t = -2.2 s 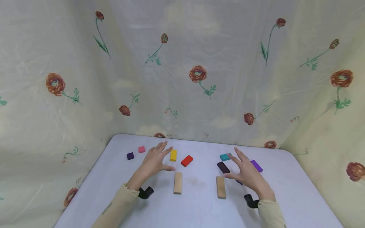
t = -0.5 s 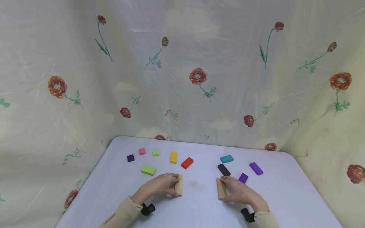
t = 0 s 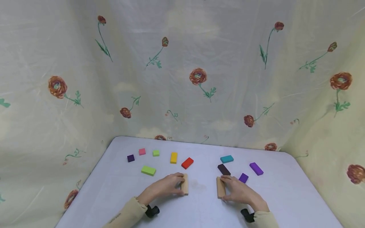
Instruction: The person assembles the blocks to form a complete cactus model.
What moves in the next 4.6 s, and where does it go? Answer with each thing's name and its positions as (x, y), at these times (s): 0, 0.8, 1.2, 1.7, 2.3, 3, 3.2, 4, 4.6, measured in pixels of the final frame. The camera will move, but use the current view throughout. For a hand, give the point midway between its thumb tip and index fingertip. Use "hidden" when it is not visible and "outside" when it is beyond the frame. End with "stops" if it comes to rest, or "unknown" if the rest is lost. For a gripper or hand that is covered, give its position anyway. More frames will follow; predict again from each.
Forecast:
light wooden plank block: (185, 184) (197, 187) (201, 192) (203, 199) (204, 209) stops
tan wooden plank block: (221, 187) (221, 188) (221, 187) (221, 188) (221, 187) (221, 186) (220, 186) (212, 180) (204, 179)
left hand: (188, 184) (200, 187) (203, 192) (206, 200) (207, 209) stops
right hand: (222, 184) (222, 184) (222, 184) (222, 184) (222, 184) (222, 183) (221, 183) (213, 176) (205, 175)

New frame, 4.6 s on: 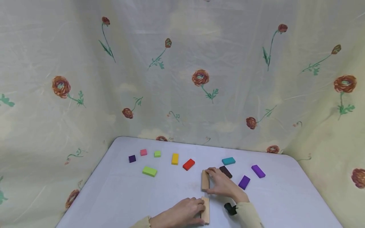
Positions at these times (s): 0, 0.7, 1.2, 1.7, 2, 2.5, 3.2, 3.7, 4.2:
left hand: (208, 211) (208, 211) (208, 211) (208, 211) (208, 211) (208, 211) (209, 203) (209, 199) (207, 200)

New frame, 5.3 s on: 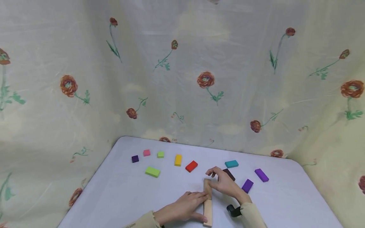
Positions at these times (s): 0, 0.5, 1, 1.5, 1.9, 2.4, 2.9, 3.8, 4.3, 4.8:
small lime green square block: (160, 155) (160, 155) (160, 155) (160, 155) (160, 155) (160, 155) (161, 155) (161, 155) (162, 154) (180, 154)
left hand: (210, 202) (211, 203) (210, 202) (210, 201) (192, 169) (169, 148) (166, 150) (165, 152) (167, 151) (185, 152)
right hand: (209, 174) (212, 190) (211, 195) stops

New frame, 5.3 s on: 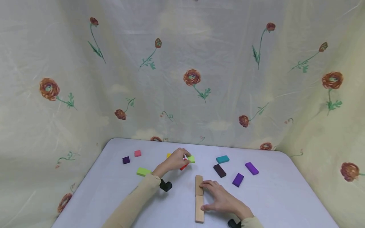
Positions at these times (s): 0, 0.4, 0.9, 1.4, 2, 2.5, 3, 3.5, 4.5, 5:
small lime green square block: (191, 159) (198, 167) (199, 170) stops
left hand: (194, 156) (200, 163) (202, 167) (201, 167) (202, 168) (202, 168) (202, 168) (200, 163) (204, 192) (203, 195)

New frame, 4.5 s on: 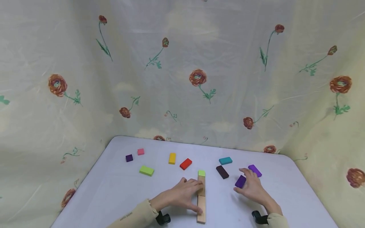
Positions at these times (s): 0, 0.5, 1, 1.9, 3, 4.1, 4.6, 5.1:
dark purple rectangular block: (241, 182) (241, 182) (241, 182) (239, 185) (227, 185) (214, 183) stops
right hand: (237, 174) (241, 178) (243, 179) (242, 180) (230, 181) (218, 179) stops

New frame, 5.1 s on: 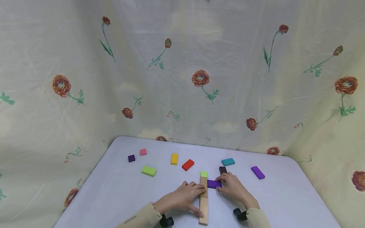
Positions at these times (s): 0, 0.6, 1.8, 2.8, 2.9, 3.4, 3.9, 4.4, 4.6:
bright violet rectangular block: (258, 172) (258, 172) (258, 172) (257, 175) (256, 175) (255, 176) (241, 172) (222, 169) (218, 169)
right hand: (217, 181) (223, 172) (260, 166) (256, 171) (256, 171) (255, 173) (242, 168) (224, 165) (220, 165)

